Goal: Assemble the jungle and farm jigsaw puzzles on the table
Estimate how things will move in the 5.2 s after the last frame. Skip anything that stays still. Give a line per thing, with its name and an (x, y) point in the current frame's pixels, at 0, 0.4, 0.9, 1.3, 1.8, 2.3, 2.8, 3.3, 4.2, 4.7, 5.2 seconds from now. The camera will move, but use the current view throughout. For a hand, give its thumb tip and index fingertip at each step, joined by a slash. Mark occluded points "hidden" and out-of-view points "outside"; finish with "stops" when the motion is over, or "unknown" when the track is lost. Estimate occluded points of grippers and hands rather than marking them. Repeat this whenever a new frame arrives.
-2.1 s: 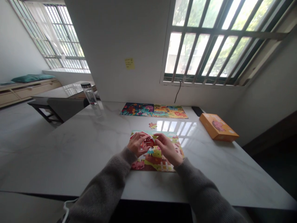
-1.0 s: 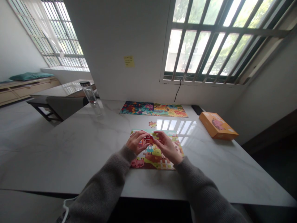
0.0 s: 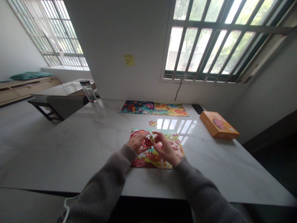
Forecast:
orange-brown jigsaw piece: (153, 123) (153, 123) (153, 123) (153, 123) (153, 123) (153, 123) (153, 123) (153, 123) (153, 124) (153, 122) (149, 133)
left hand: (149, 147)/(149, 132) (142, 148)/(144, 139) (140, 143)/(141, 133) (140, 145)/(142, 141) (145, 143)/(148, 138) (147, 142)/(151, 139) (150, 143)/(152, 139) (147, 145)/(151, 140) (147, 144)/(150, 139) (146, 144)/(149, 139) (150, 141)/(148, 128)
right hand: (153, 143)/(151, 133) (150, 149)/(145, 143) (154, 144)/(151, 137) (157, 140)/(155, 135) (154, 140)/(152, 138) (154, 140)/(152, 138) (154, 143)/(151, 138) (153, 144)/(151, 139) (154, 126)/(156, 123) (155, 125)/(156, 122) (152, 132)/(152, 132)

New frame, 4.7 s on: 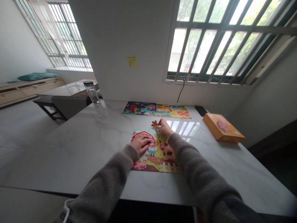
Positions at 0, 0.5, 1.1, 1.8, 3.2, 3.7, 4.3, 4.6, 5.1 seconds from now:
orange-brown jigsaw piece: (155, 124) (151, 135) (153, 138) (143, 147) (142, 153) hidden hidden hidden hidden
farm jigsaw puzzle: (158, 151) (158, 151) (158, 151) (158, 151) (158, 151) (158, 151) (158, 150) (158, 149) (156, 139)
left hand: (148, 146)/(151, 141) (152, 143)/(150, 130) (153, 144)/(153, 134) (142, 152)/(142, 149) (139, 158)/(141, 155) (135, 167)/(137, 159) (126, 168)/(129, 161) (126, 166)/(129, 161) (129, 151)/(132, 149)
right hand: (157, 127)/(158, 123) (155, 135)/(154, 134) (156, 139)/(158, 142) (160, 140)/(160, 136) (148, 161)/(143, 159) (155, 170)/(148, 160) (190, 174)/(182, 167) (190, 171)/(181, 165) (184, 156)/(176, 152)

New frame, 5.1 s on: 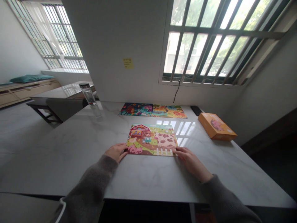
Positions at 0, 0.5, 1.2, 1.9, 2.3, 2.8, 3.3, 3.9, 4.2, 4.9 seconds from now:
farm jigsaw puzzle: (152, 139) (152, 130) (152, 128) stops
left hand: (126, 152)/(129, 149) (130, 140)/(132, 138) (132, 137)/(133, 135) (132, 140)/(133, 134) (132, 140)/(135, 135) (132, 138)/(134, 135) (132, 137)/(133, 135) (135, 141)/(137, 135) stops
right hand: (180, 155)/(171, 151) (176, 142)/(170, 141) (176, 140)/(170, 137) (175, 142)/(171, 138) (176, 141)/(172, 138) (175, 142)/(170, 138) (175, 143)/(170, 137) (170, 134)/(168, 131) (170, 135)/(167, 132) (169, 136)/(166, 134)

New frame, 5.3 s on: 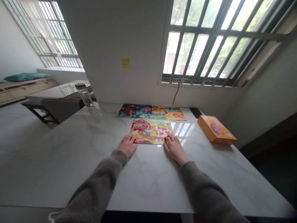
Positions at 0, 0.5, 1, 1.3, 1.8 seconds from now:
orange puzzle box: (217, 129) (217, 129) (217, 129) (217, 130) (189, 126)
left hand: (137, 145)/(138, 138) (148, 161)/(152, 157) (147, 160)/(151, 158) (147, 160)/(151, 158) (145, 153)/(149, 143)
right hand: (164, 144)/(163, 139) (155, 161)/(150, 153) (199, 138)/(205, 132) (214, 136)/(238, 134) (196, 140)/(205, 131)

